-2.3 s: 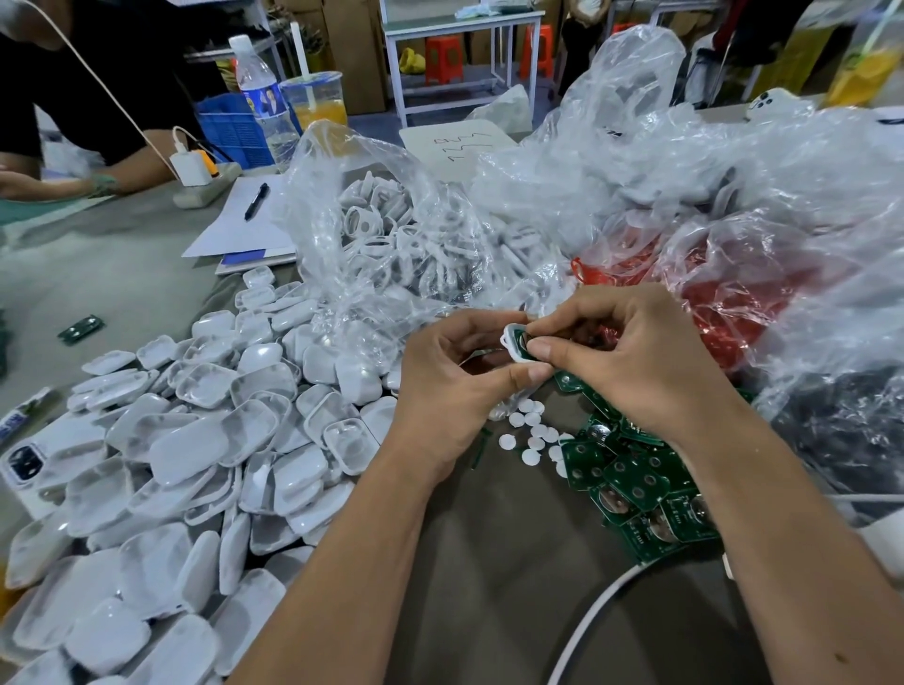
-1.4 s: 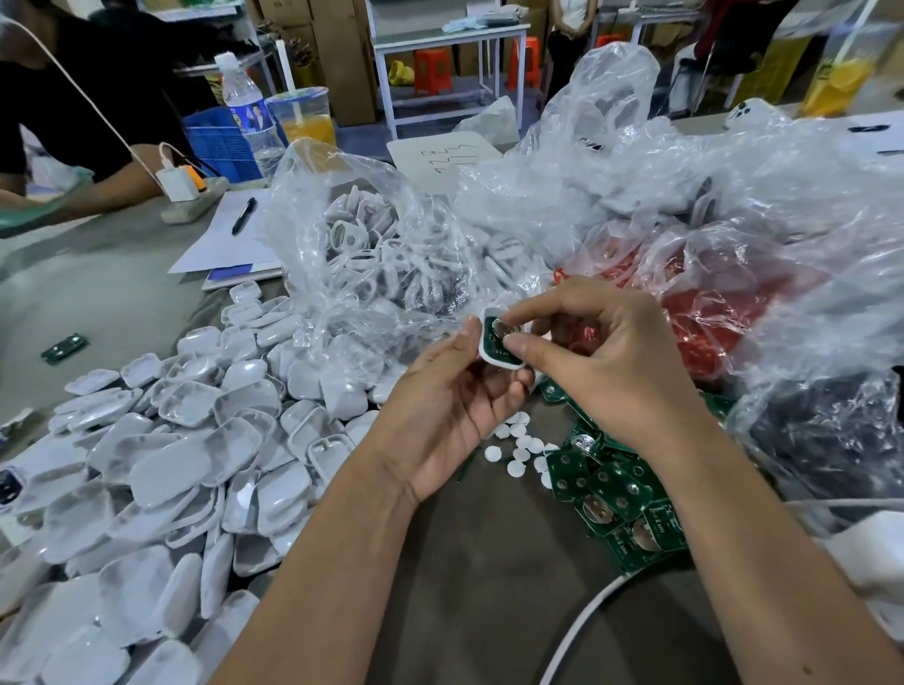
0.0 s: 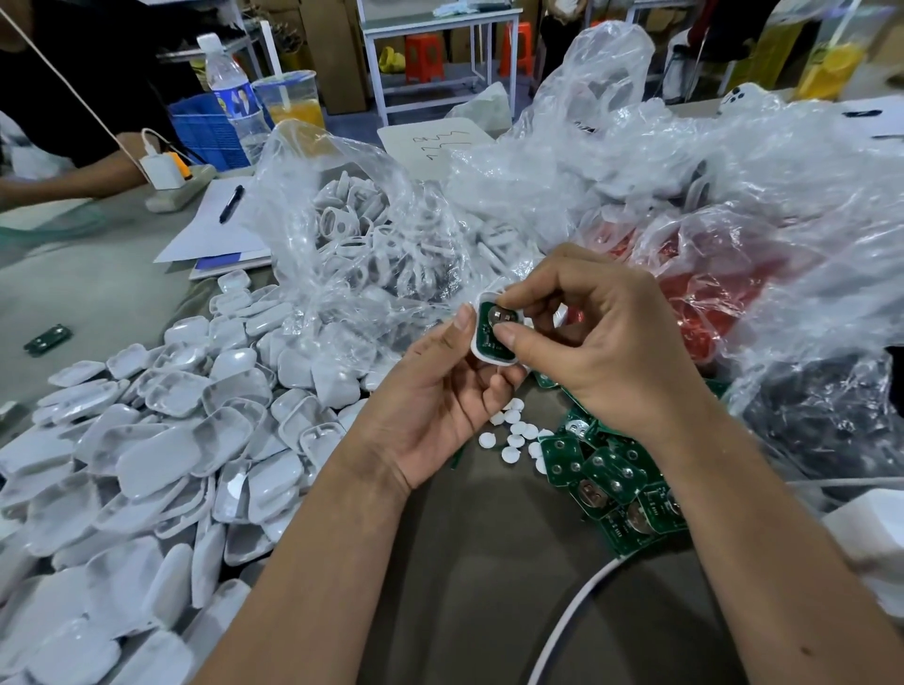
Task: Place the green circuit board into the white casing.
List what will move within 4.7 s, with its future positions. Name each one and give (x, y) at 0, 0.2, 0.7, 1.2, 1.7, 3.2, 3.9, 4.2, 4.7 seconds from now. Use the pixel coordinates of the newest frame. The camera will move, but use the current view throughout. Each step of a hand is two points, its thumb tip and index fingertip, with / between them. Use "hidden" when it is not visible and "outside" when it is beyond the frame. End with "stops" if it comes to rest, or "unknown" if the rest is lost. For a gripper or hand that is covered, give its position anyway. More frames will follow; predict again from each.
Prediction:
white casing with loop and dark window: (494, 331) (496, 329) (503, 316) (495, 317) (490, 312) (481, 305) (469, 312) (484, 326) (491, 330)
green circuit board: (497, 331) (499, 330) (505, 319) (499, 320) (496, 315) (481, 309) (468, 318) (484, 330) (490, 337)
left hand: (476, 308)/(516, 323) (481, 311)/(514, 319) (490, 313)/(519, 285) (496, 323)/(510, 272) (501, 337)/(500, 281) (455, 295)/(504, 300) (456, 299)/(513, 290) (475, 307)/(512, 319) (479, 314)/(521, 325)
right hand: (498, 333)/(505, 312) (499, 334)/(506, 309) (524, 290)/(525, 284) (499, 313)/(509, 294) (497, 315)/(504, 298) (519, 282)/(502, 296) (495, 302)/(491, 326) (484, 309)/(509, 321) (482, 319)/(516, 268)

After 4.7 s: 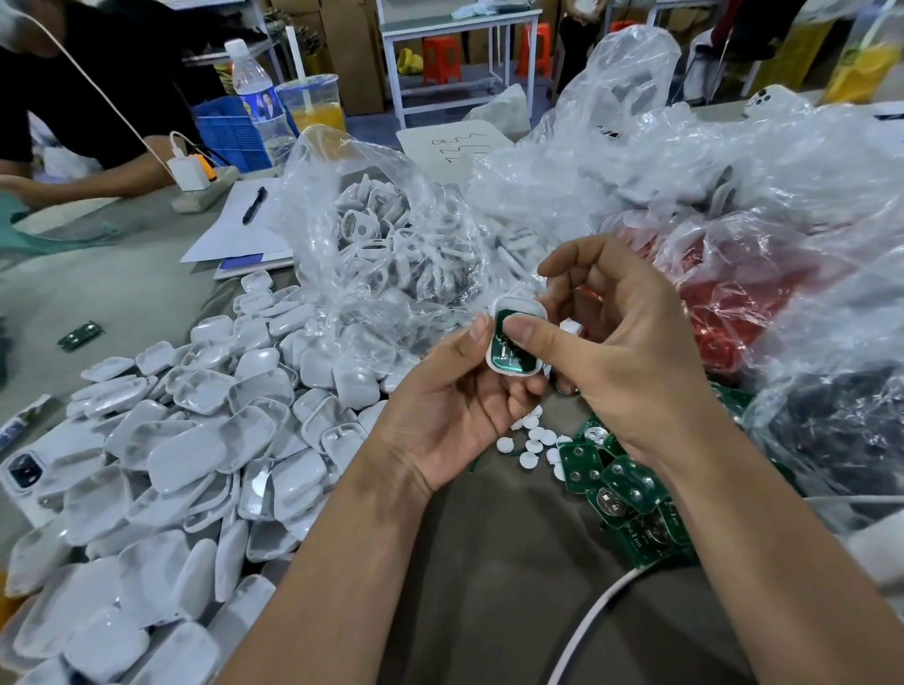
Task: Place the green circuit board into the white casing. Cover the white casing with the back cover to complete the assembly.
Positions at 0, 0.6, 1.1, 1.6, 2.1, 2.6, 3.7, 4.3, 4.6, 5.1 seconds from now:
white casing with loop and dark window: (514, 336) (514, 333) (511, 326) (406, 277) (340, 258) (336, 257) (478, 303) (486, 308) (491, 313) (494, 320)
green circuit board: (513, 343) (514, 335) (509, 332) (406, 275) (339, 257) (336, 254) (483, 303) (491, 308) (499, 318) hidden
white back cover: hidden hidden hidden hidden hidden (466, 350) (541, 277) (517, 283) (515, 294) (501, 310)
left hand: (503, 320)/(544, 331) (499, 318)/(538, 325) (496, 316)/(541, 321) (388, 272)/(431, 258) (321, 258)/(366, 245) (320, 258)/(360, 242) (496, 340)/(479, 274) (507, 339)/(477, 285) (512, 346)/(488, 289) (518, 348)/(487, 296)
right hand: (505, 325)/(540, 275) (505, 322)/(521, 305) (507, 323)/(542, 282) (468, 354)/(482, 361) (360, 476)/(381, 440) (449, 362)/(451, 354) (557, 288)/(543, 255) (528, 293)/(532, 263) (518, 298)/(529, 266) (512, 322)/(515, 282)

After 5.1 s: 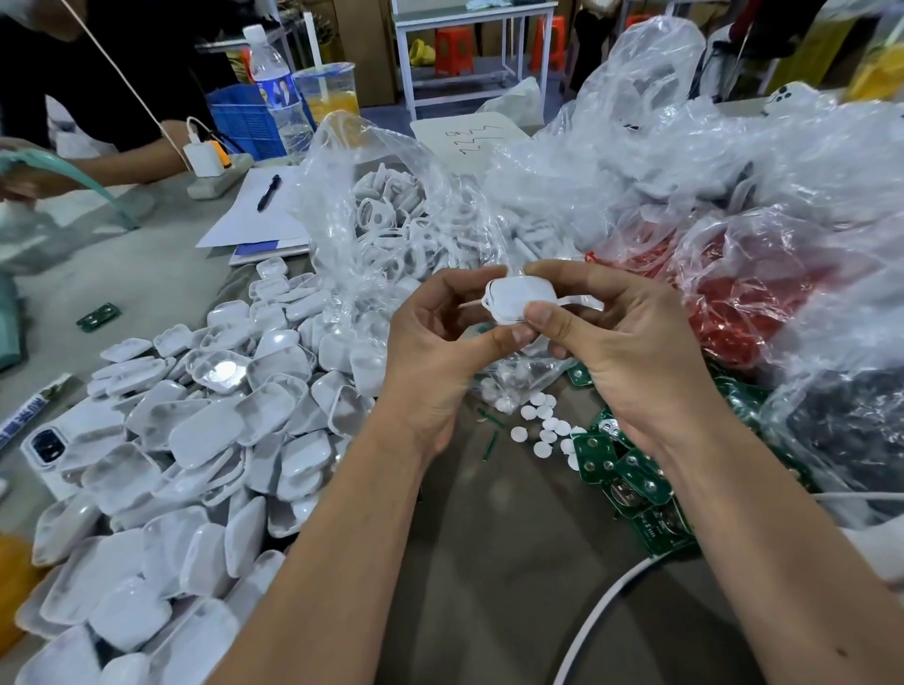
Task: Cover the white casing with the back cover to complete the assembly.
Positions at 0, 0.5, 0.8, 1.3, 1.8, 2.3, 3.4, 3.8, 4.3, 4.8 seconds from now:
white casing with loop and dark window: (514, 308) (524, 306) (524, 305) (525, 310) (524, 312) (529, 313) (534, 306) (532, 308) (532, 313) (525, 306)
left hand: (537, 337)/(507, 284) (534, 331)/(514, 282) (512, 317)/(510, 285) (503, 308)/(505, 287) (505, 311)/(507, 291) (517, 324)/(515, 292) (526, 320)/(521, 291) (519, 321)/(517, 294) (522, 330)/(524, 305) (525, 327)/(513, 297)
right hand: (533, 310)/(535, 271) (529, 312)/(541, 267) (528, 313)/(537, 264) (525, 315)/(535, 264) (525, 317)/(534, 268) (530, 317)/(541, 277) (537, 304)/(546, 282) (530, 303)/(538, 278) (528, 310)/(536, 285) (531, 303)/(554, 283)

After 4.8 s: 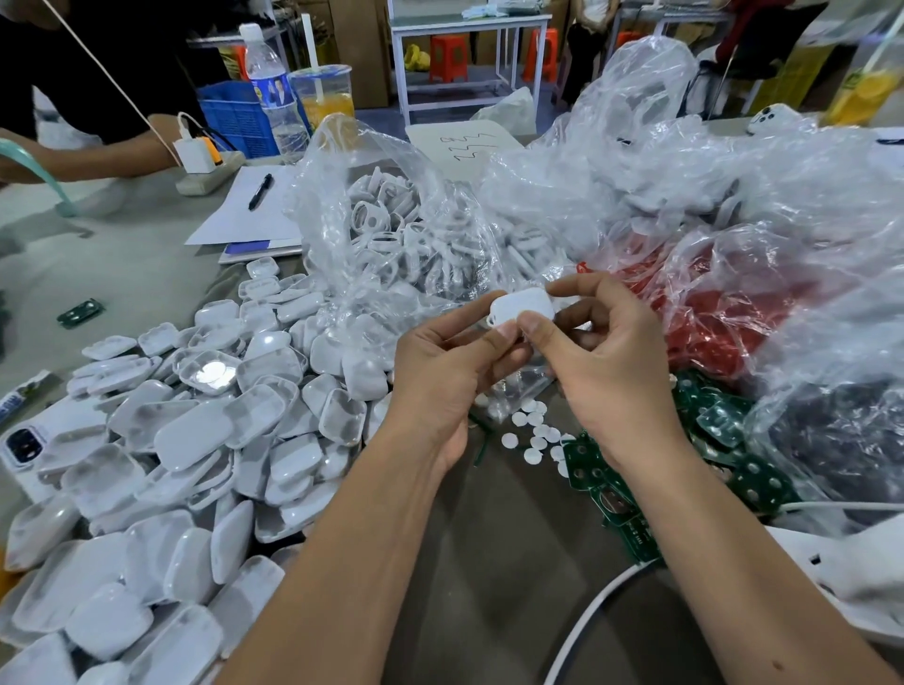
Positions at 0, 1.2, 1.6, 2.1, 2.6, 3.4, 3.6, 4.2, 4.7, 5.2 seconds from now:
white casing with loop and dark window: (518, 314) (492, 363) (488, 372) (494, 339) (502, 336) (516, 335) (514, 340) (513, 326) (516, 335) (508, 309)
white back cover: (523, 306) (496, 357) (491, 366) (497, 333) (505, 330) (518, 327) (516, 332) hidden hidden hidden
left hand: (518, 335)/(506, 305) (485, 383)/(500, 353) (484, 391)/(503, 364) (500, 365)/(499, 312) (504, 361)/(506, 316) (510, 338)/(513, 308) (508, 344)/(514, 314) (485, 299)/(494, 327) (489, 306)/(507, 329) (515, 306)/(539, 332)
right hand: (525, 311)/(547, 292) (497, 368)/(502, 351) (496, 375)/(503, 367) (504, 347)/(517, 322) (507, 340)/(515, 316) (520, 337)/(534, 314) (521, 342)/(533, 322) (526, 320)/(513, 325) (529, 321)/(525, 343) (534, 318)/(535, 332)

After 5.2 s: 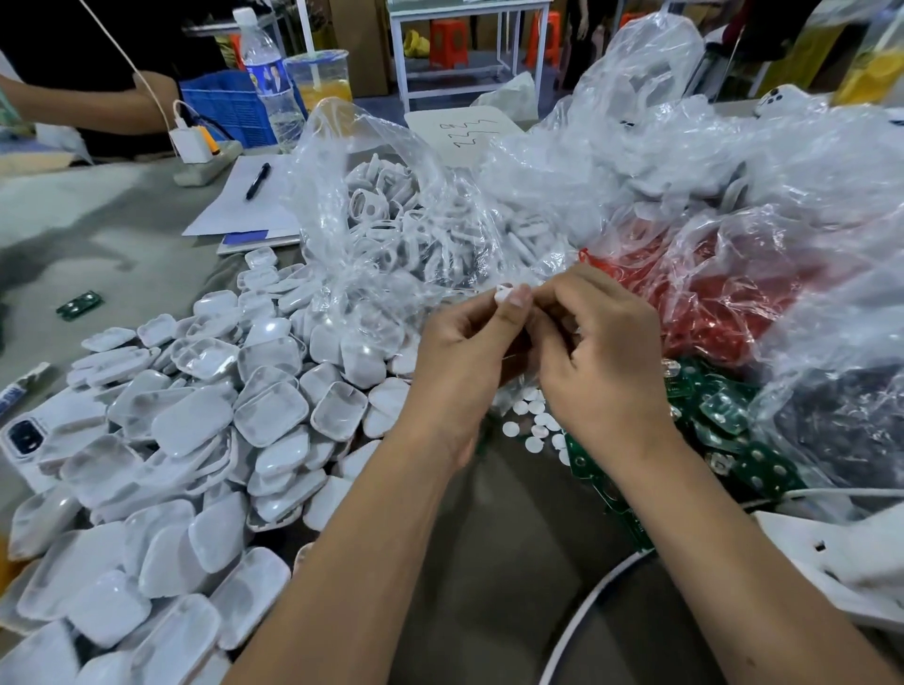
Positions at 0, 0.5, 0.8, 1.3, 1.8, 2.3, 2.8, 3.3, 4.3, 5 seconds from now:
white casing with loop and dark window: (508, 297) (488, 316) (476, 328) (465, 327) (535, 298) (530, 309) (529, 316) (524, 304) (519, 330) (514, 350)
white back cover: hidden (492, 315) (482, 327) (464, 322) (535, 293) (530, 303) (529, 310) (528, 319) hidden (514, 346)
left hand: (516, 293)/(540, 319) (469, 285)/(495, 313) (458, 296)/(505, 314) (437, 282)/(493, 299) (506, 303)/(514, 296) (508, 308)/(504, 296) (506, 314)/(501, 306) (495, 316)/(497, 300) (491, 309)/(503, 317) (536, 380)/(513, 358)
right hand: (535, 305)/(536, 319) (496, 338)/(495, 296) (483, 331)/(480, 317) (502, 308)/(511, 322) (518, 304)/(525, 294) (520, 310)/(527, 298) (517, 316)/(534, 311) (536, 329)/(528, 304) (532, 304)/(522, 309) (514, 319)/(503, 328)

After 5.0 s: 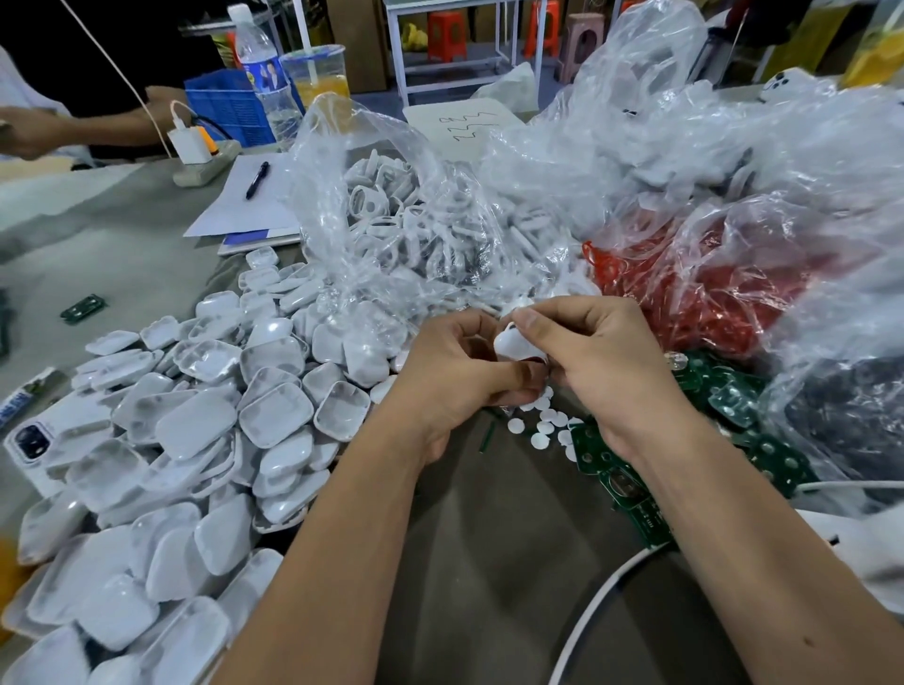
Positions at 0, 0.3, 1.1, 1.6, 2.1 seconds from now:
white casing with loop and dark window: (518, 346) (520, 352) (538, 307) (528, 215) hidden
left hand: (541, 375)/(517, 354) (506, 329)/(517, 345) (515, 278)/(524, 302) (502, 201)/(518, 223) (595, 93)/(596, 103)
right hand: (517, 314)/(506, 323) (528, 313)/(519, 331) (545, 272)/(528, 288) (513, 226)/(526, 215) (626, 83)/(633, 62)

